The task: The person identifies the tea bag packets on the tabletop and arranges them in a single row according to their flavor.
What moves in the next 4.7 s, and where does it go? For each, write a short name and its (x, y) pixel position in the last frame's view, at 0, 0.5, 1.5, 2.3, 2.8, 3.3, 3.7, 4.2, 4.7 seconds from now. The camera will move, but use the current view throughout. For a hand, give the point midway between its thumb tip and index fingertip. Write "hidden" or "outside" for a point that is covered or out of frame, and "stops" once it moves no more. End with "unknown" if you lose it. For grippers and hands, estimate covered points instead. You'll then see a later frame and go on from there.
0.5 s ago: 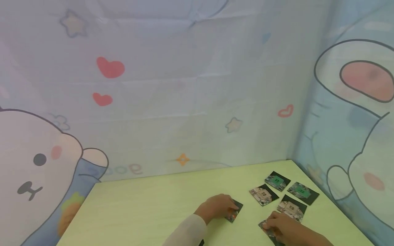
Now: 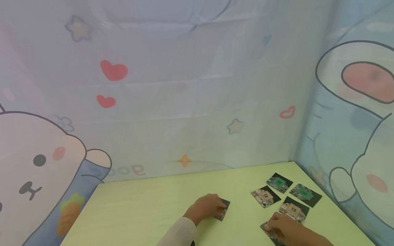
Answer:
orange-label tea bag packet: (219, 208) (200, 206) (162, 204) (147, 206) stops
orange-label tea bag packet: (278, 233) (277, 233) hidden hidden (266, 228) (250, 220) (236, 215) (220, 211) (206, 207)
left hand: (220, 207) (203, 203) (168, 200) (154, 201) stops

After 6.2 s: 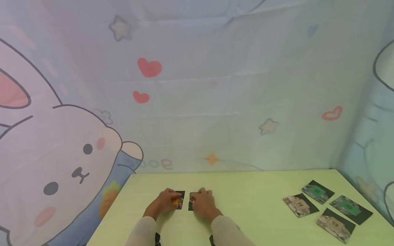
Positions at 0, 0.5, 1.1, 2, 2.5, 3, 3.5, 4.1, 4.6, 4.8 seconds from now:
beige-label tea bag packet: (301, 205) (301, 205) (301, 205) (301, 205) (301, 206) (301, 206) (300, 206) (300, 206) (295, 205) (292, 205)
right hand: (192, 195) (190, 193) (205, 189) (243, 194) (266, 194) (281, 199) (283, 201) (282, 199) (276, 199) (274, 198)

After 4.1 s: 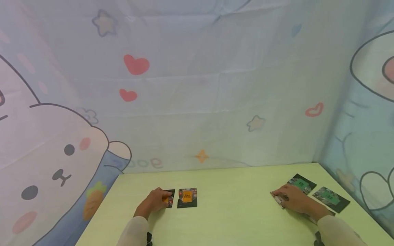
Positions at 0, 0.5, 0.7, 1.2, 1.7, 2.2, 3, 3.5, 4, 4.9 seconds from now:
beige-label tea bag packet: (286, 199) (281, 198) (279, 198) (270, 198) (262, 198) (252, 198) (235, 198) (223, 197) (214, 197) (209, 197)
right hand: (269, 193) (264, 193) (262, 193) (254, 193) (247, 193) (238, 194) (223, 193) (212, 192) (205, 192) (200, 190)

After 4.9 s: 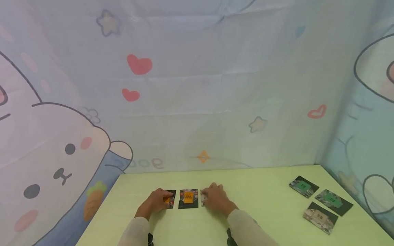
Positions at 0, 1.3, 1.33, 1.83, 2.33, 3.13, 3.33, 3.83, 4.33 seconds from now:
beige-label tea bag packet: (321, 217) (321, 217) (321, 217) (321, 217) (321, 218) (320, 217) (319, 216) (315, 213) (309, 209)
right hand: (201, 191) (255, 190) (257, 190) (284, 197) (300, 204) (300, 206) (300, 205) (297, 203) (290, 200)

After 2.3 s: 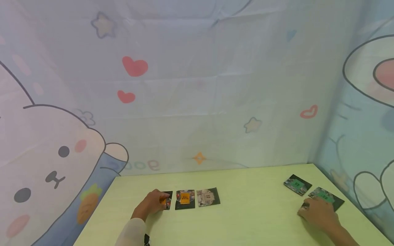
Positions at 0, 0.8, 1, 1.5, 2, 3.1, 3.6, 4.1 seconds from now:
beige-label tea bag packet: (315, 215) (313, 214) (313, 213) (309, 210) (303, 206) (284, 201) (273, 199) (265, 198)
right hand: (294, 202) (294, 204) (295, 203) (292, 201) (285, 198) (268, 195) (258, 194) (251, 194)

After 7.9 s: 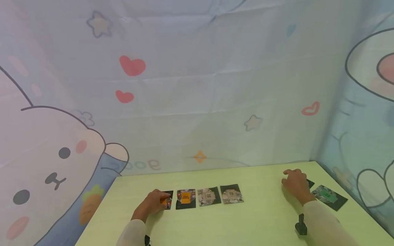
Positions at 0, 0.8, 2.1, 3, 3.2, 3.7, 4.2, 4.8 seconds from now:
green-label tea bag packet: (300, 182) (300, 183) (289, 186) (274, 189) (271, 190) (262, 191) (255, 193) (252, 192)
right hand: (278, 172) (288, 176) (276, 181) (262, 185) (259, 186) (251, 188) (245, 189) (242, 189)

